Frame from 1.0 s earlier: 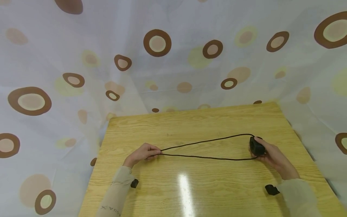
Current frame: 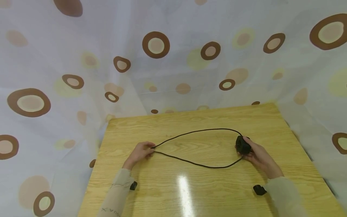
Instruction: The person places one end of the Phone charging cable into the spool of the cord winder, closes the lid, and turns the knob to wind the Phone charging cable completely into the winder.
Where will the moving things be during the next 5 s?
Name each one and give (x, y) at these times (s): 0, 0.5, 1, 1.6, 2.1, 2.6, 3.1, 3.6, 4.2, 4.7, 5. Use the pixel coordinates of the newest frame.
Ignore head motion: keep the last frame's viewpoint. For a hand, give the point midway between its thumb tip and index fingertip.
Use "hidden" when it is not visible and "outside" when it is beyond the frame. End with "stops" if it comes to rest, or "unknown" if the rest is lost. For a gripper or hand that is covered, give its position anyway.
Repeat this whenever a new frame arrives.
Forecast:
black round cord winder: (242, 145) (235, 145) (222, 147) (214, 149) (212, 150) (211, 149) (212, 149) (214, 147) (214, 149) (212, 151) (212, 151)
black phone charging cable: (201, 130) (198, 126) (187, 125) (183, 128) (183, 126) (185, 122) (187, 121) (191, 120) (191, 122) (189, 125) (188, 126)
left hand: (159, 146) (154, 143) (188, 140) (213, 147) (212, 146) (211, 145) (211, 145) (210, 147) (213, 146) stops
right hand: (244, 138) (238, 139) (224, 140) (218, 142) (216, 143) (214, 144) (215, 144) (215, 144) stops

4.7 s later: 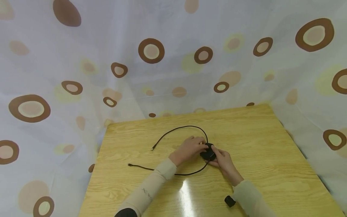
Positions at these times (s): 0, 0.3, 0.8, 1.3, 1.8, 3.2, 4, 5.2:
black phone charging cable: (185, 127) (184, 128) (184, 127) (185, 126) (186, 125) (185, 126) (188, 125) (197, 118)

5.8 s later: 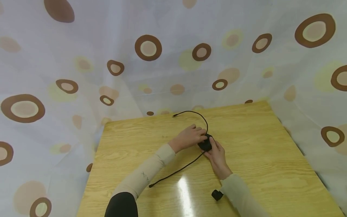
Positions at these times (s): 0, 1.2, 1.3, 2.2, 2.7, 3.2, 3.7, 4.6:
black phone charging cable: (198, 113) (206, 115) (206, 115) (203, 117) (209, 120) (216, 123) (209, 123) (212, 127)

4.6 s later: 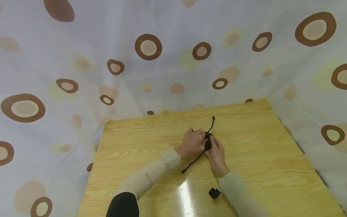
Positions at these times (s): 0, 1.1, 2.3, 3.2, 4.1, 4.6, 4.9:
black phone charging cable: (212, 126) (210, 129) (209, 131) (209, 133) (207, 133) (217, 137) (218, 138)

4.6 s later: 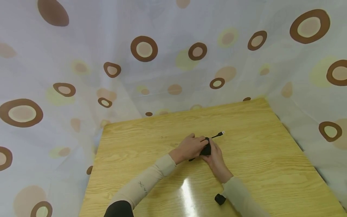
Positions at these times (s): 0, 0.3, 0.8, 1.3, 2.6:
black phone charging cable: (216, 136) (216, 138) (217, 137) (215, 137) (207, 139)

